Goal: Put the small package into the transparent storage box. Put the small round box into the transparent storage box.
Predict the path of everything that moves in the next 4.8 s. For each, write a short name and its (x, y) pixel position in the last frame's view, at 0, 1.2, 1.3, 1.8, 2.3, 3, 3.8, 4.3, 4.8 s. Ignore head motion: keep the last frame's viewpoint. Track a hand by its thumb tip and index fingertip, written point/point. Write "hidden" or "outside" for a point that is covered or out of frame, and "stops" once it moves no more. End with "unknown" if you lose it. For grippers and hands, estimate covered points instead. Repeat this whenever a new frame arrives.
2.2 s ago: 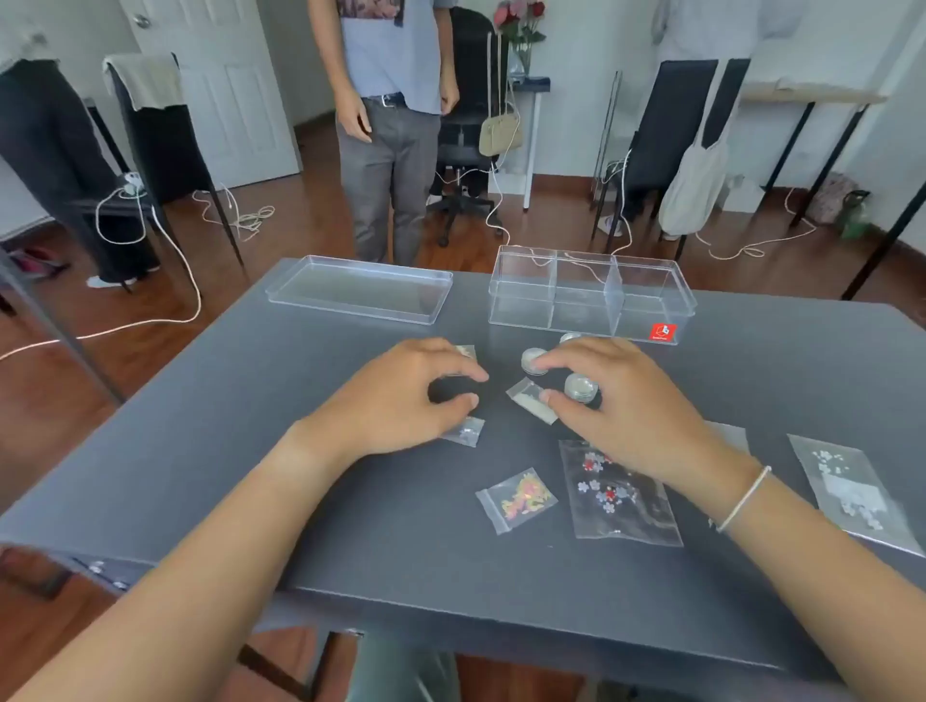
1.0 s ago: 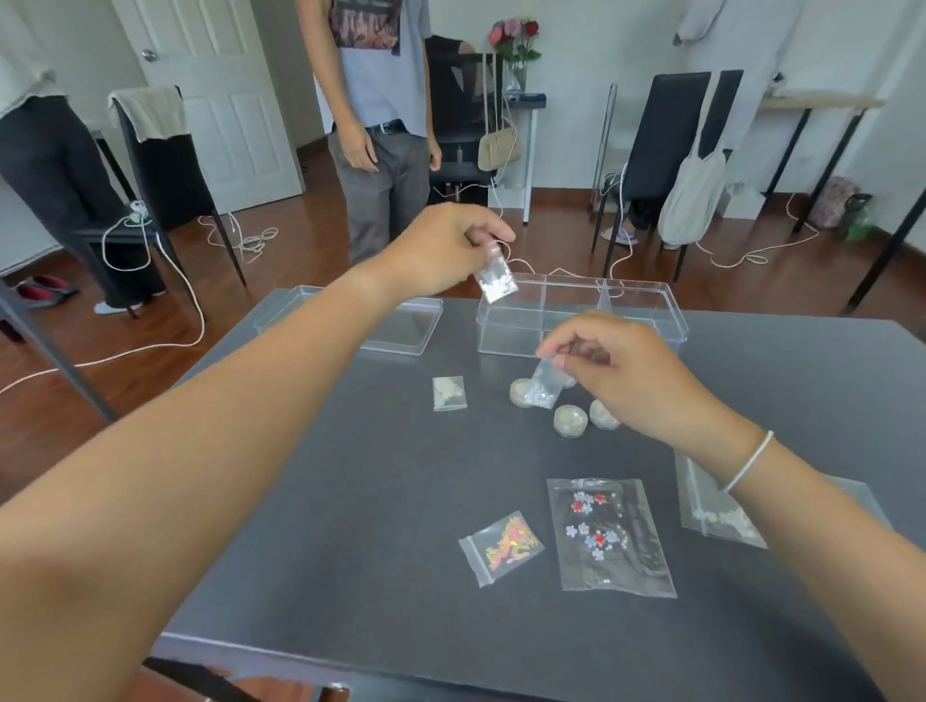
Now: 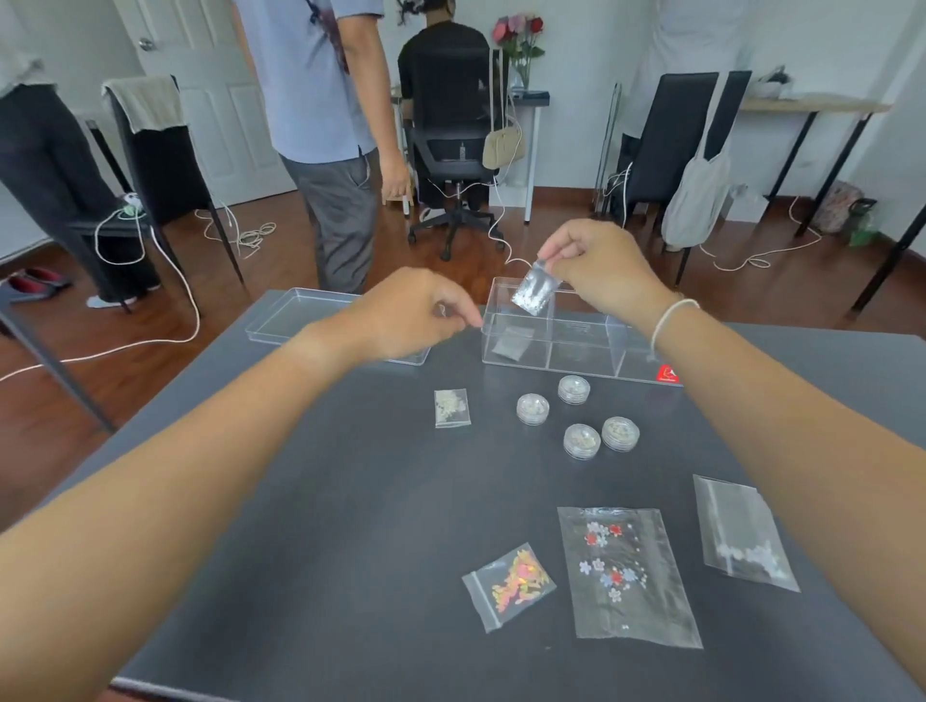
tiny clear packet of silvery bits: (534, 290) (515, 351) (515, 351) (515, 351) hidden hidden hidden hidden hidden
tiny clear packet of silvery bits: (451, 408) (474, 393) (485, 365) (533, 281) (516, 337) hidden hidden hidden hidden
small packet of colorful pieces: (509, 586) (503, 584) (502, 584) (536, 528) (585, 274) (524, 335) (522, 348) stops
small round clear jar: (532, 408) (532, 408) (532, 408) (532, 408) (532, 408) (532, 408) (535, 408) (586, 328) (586, 304)
small round clear jar: (621, 433) (621, 433) (621, 433) (621, 433) (621, 433) (621, 433) (621, 435) (618, 436) (646, 405)
left hand: (463, 321)/(485, 328) (460, 379)/(464, 386) (466, 346)/(471, 354) (522, 246)/(530, 254) (511, 298)/(519, 309) (540, 419)/(546, 388) (544, 418)/(556, 402) (594, 335)/(606, 320) (590, 313)/(593, 307)
right hand: (551, 260)/(535, 260) (488, 611)/(440, 575) (486, 611)/(442, 579) (504, 504)/(513, 508) (591, 255)/(604, 248) (540, 311)/(525, 316) (610, 422)/(608, 405) (615, 443)/(613, 427) (641, 415)/(646, 407)

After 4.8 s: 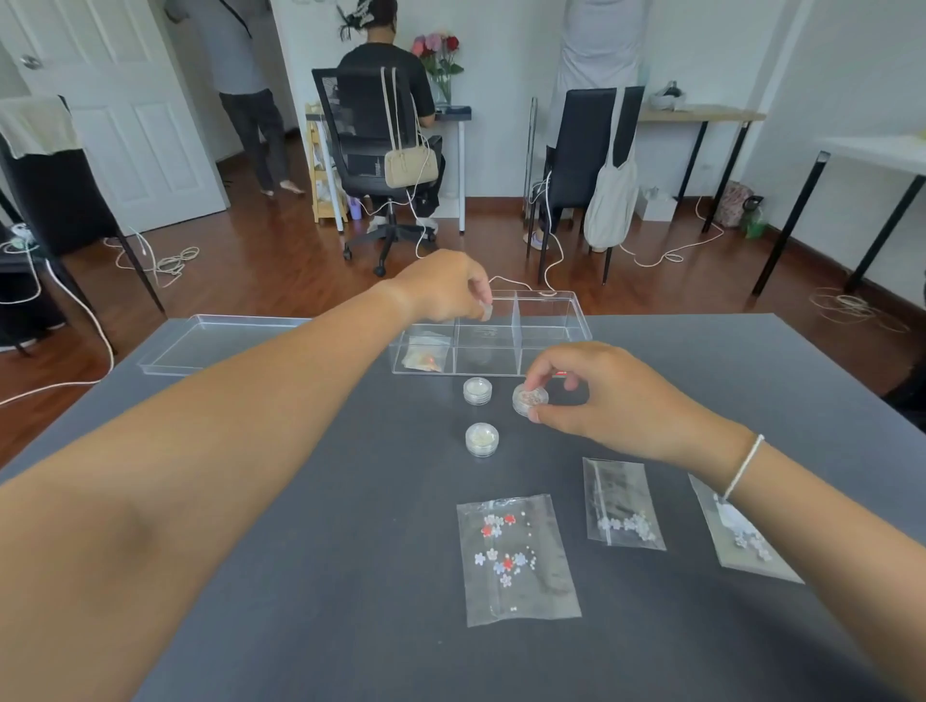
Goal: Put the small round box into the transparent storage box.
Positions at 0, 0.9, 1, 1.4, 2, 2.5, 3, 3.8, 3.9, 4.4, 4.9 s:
small round clear jar: (482, 310) (470, 330) stops
small round clear jar: (530, 400) (535, 314) (520, 301) (492, 314) (495, 327) stops
small round clear jar: (477, 389) (477, 389) (477, 389) (477, 389) (479, 391) (470, 382) (466, 327) (471, 342) (470, 345) stops
small round clear jar: (482, 439) (482, 439) (482, 439) (482, 439) (482, 439) (482, 439) (482, 440) (524, 375) (531, 361) (529, 313) (506, 328)
left hand: (487, 317)/(490, 312) (478, 307)/(480, 309) (472, 306)/(476, 308) (458, 382)/(463, 382) (484, 395)/(485, 388) (481, 384)/(475, 381) (471, 328)/(470, 324) (474, 343)/(478, 337) (473, 347)/(477, 338) (481, 328)/(485, 320) (447, 341)/(451, 317)
right hand: (523, 409)/(525, 401) (527, 319)/(541, 316) (512, 306)/(524, 300) (491, 312)/(500, 312) (501, 314)/(503, 312) (497, 345)/(500, 350) (475, 454)/(473, 435) (513, 383)/(517, 371) (521, 368)/(524, 355) (524, 323)/(527, 309) (506, 331)/(508, 321)

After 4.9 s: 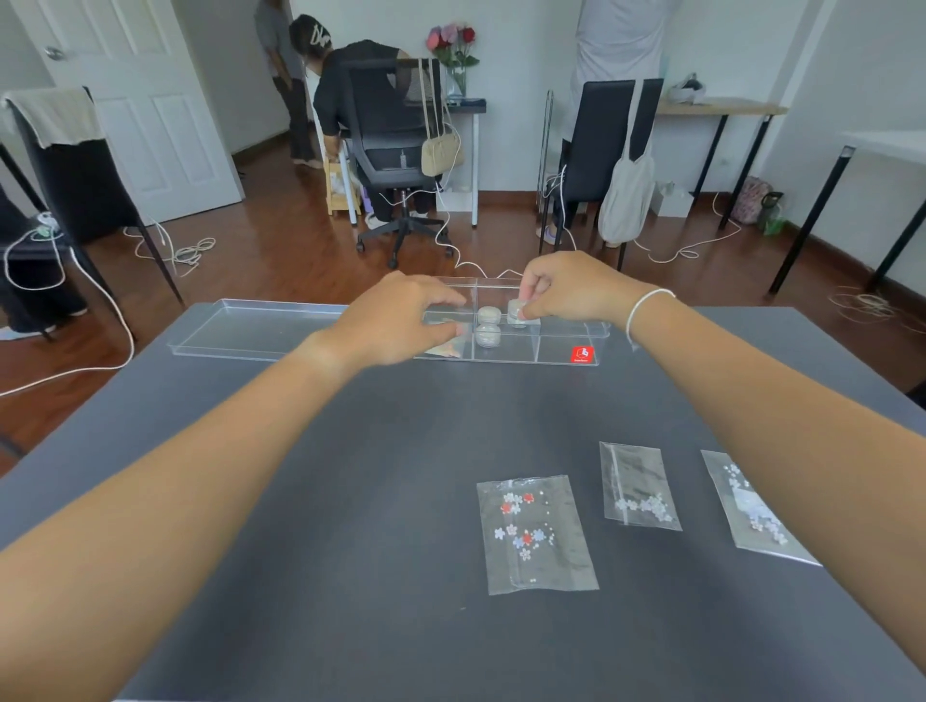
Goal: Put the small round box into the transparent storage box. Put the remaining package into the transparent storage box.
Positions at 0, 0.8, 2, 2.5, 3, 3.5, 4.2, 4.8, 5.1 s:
small round clear jar: (518, 311) (510, 329) stops
large clear bag of red and white flowers: (535, 534) (535, 534) (535, 534) (530, 537) (498, 542) (504, 534) (538, 399) (585, 278) (574, 296)
clear zip bag of white flowers: (638, 486) (638, 486) (638, 486) (633, 483) (622, 404) (593, 263) (566, 339) stops
left hand: (459, 324)/(463, 300) (410, 318)/(425, 304) (487, 339)/(499, 322) (545, 553)/(541, 491) (513, 491)/(523, 467) (505, 506)/(499, 498) (539, 375)/(538, 369) (570, 250)/(575, 259) (557, 265)/(568, 277)
right hand: (518, 314)/(520, 304) (509, 336)/(512, 321) (613, 447)/(607, 422) (618, 488)/(613, 446) (617, 375)/(603, 373) (619, 234)/(594, 221) (583, 283)/(556, 279) (704, 454)/(693, 429) (717, 480)/(707, 440)

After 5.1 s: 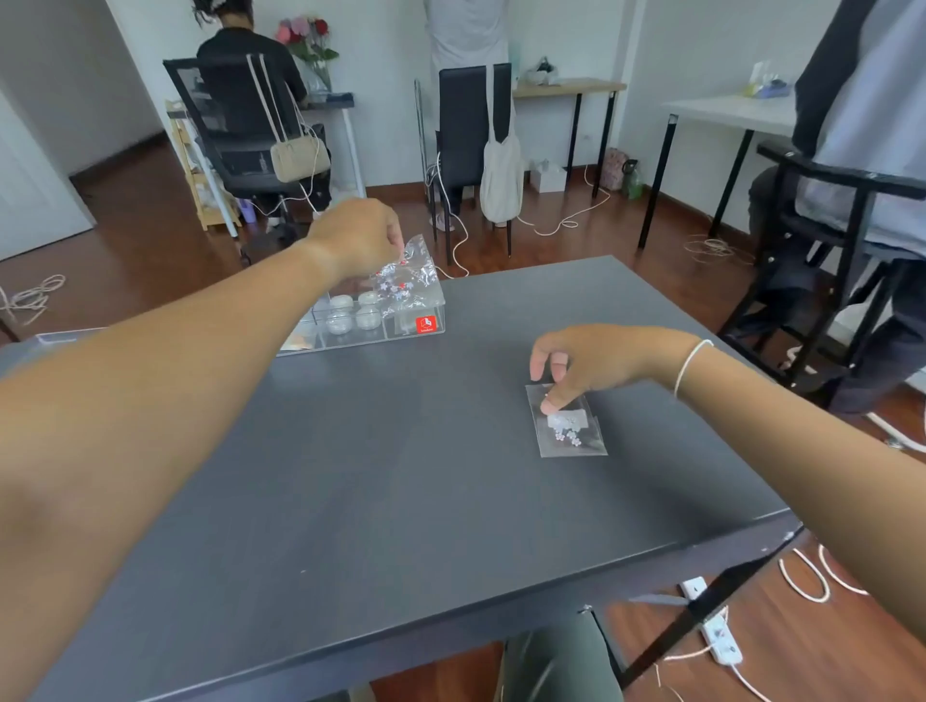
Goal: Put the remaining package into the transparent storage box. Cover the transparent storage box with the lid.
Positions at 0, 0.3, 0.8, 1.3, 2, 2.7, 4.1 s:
large clear bag of red and white flowers: (408, 275) (410, 284) (396, 267) (408, 294) (408, 294) hidden hidden
clear bag of flowers with white label: (566, 421) (554, 414) (549, 406) (521, 374) (413, 237) (408, 291) (409, 298)
clear rectangular plastic lid: (69, 337) (69, 337) (69, 337) (69, 337) (69, 337) (69, 337) (44, 372)
left hand: (388, 248)/(400, 258) (386, 253)/(401, 267) (376, 227)/(393, 241) (387, 251)/(396, 263) (274, 302)/(268, 286) (271, 315)/(263, 294) (3, 404)/(9, 385)
right hand: (538, 410)/(532, 380) (524, 399)/(526, 380) (520, 392)/(518, 375) (496, 348)/(491, 341) (420, 198)/(401, 197) (403, 277)/(391, 261) (181, 363)/(157, 375)

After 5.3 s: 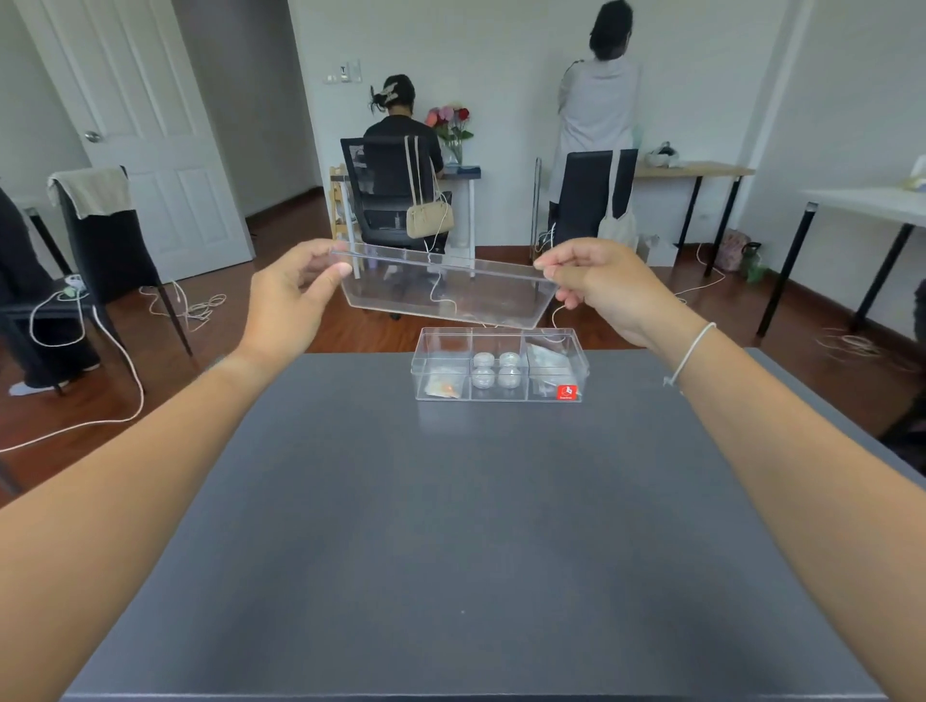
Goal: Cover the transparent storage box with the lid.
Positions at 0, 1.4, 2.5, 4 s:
clear rectangular plastic lid: (447, 285) (498, 311) (500, 342) (499, 345)
left hand: (346, 264)/(352, 244) (437, 345)/(406, 286) (438, 367)/(425, 332) (437, 372)/(427, 343)
right hand: (548, 270)/(533, 269) (588, 322)/(594, 309) (578, 352)/(586, 328) (573, 357)/(582, 334)

